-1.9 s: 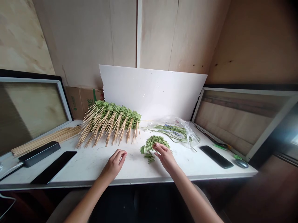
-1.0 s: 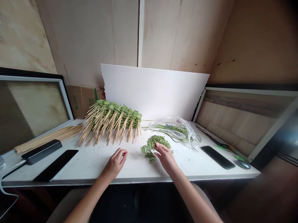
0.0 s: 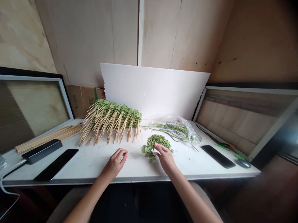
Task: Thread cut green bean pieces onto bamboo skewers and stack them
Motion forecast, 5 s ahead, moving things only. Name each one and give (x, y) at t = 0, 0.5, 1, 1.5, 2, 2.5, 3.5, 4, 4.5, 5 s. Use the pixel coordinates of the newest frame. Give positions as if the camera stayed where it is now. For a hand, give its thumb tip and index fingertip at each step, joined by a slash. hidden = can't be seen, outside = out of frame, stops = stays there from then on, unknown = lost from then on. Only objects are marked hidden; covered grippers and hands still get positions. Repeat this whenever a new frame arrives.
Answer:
cut green bean piece: hidden hidden hidden hidden hidden (152, 154) (155, 147) stops
right hand: (156, 145)/(154, 144) (156, 144)/(154, 144) (154, 146)/(153, 146) (157, 144)/(155, 143) (151, 160)/(151, 159) (154, 154)/(152, 157) (158, 143)/(155, 144) stops

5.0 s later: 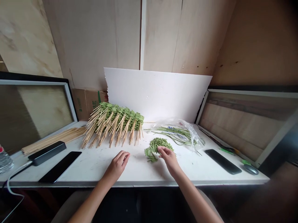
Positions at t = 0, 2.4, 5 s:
bamboo skewer loaded with green bean pieces: (145, 152) (104, 106) hidden
left hand: (128, 157)/(131, 157) (103, 110)/(100, 114) (65, 135)/(62, 134)
right hand: (159, 148)/(157, 149) (163, 167)/(159, 162) unknown

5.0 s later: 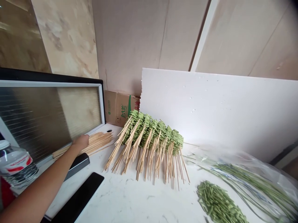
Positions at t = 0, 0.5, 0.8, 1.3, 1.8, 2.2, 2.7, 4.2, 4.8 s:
bare bamboo skewer: hidden (90, 138) (88, 115) (143, 158) outside outside outside outside outside
left hand: (90, 143)/(88, 141) (92, 135)/(89, 139) (87, 119)/(85, 120) (137, 172)/(137, 164) outside outside outside (93, 194)/(88, 181) (76, 180)/(78, 178)

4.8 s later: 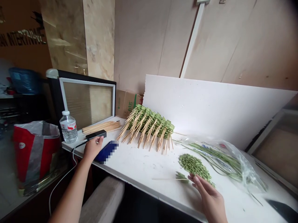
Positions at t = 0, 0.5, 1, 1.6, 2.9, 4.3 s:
bare bamboo skewer: (170, 179) (170, 180) (171, 179) (170, 179) (169, 167) (167, 166)
cut green bean piece: (190, 177) (190, 176) (191, 177) (190, 176) (181, 164) (184, 164)
left hand: (103, 139)/(103, 140) (105, 146)/(104, 148) (105, 147)/(105, 148) (99, 146)/(104, 147) (166, 175)/(166, 166) (155, 166)/(157, 170)
right hand: (194, 178)/(193, 175) (194, 178)/(193, 175) (194, 178)/(193, 175) (193, 177)/(192, 176) (183, 166)/(182, 162) (185, 165)/(184, 164)

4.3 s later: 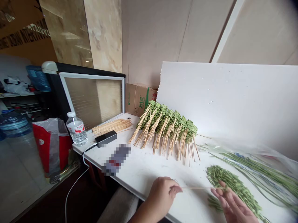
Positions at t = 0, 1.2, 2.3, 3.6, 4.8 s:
cut green bean piece: (221, 188) (226, 199) (234, 204) (240, 205) (224, 203)
left hand: (179, 189)/(182, 194) (175, 187)/(175, 190) (177, 190)/(175, 190) (177, 191)/(174, 191) (173, 188)/(174, 192)
right hand: (225, 193)/(220, 186) (240, 203)/(227, 195) (251, 209)/(235, 200) (256, 211)/(237, 201) (232, 208)/(219, 201)

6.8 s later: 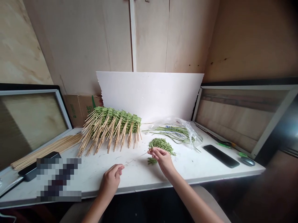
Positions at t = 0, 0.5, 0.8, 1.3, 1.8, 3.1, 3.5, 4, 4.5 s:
cut green bean piece: (150, 151) (151, 149) (150, 149) (144, 153) (141, 155) (140, 152) (142, 153) stops
right hand: (154, 149)/(151, 149) (155, 147)/(152, 146) (154, 147)/(151, 147) (145, 155)/(143, 156) (143, 157)/(141, 159) (153, 152)/(152, 151) (156, 146)/(153, 148) (156, 147)/(153, 148) (154, 148)/(151, 149)

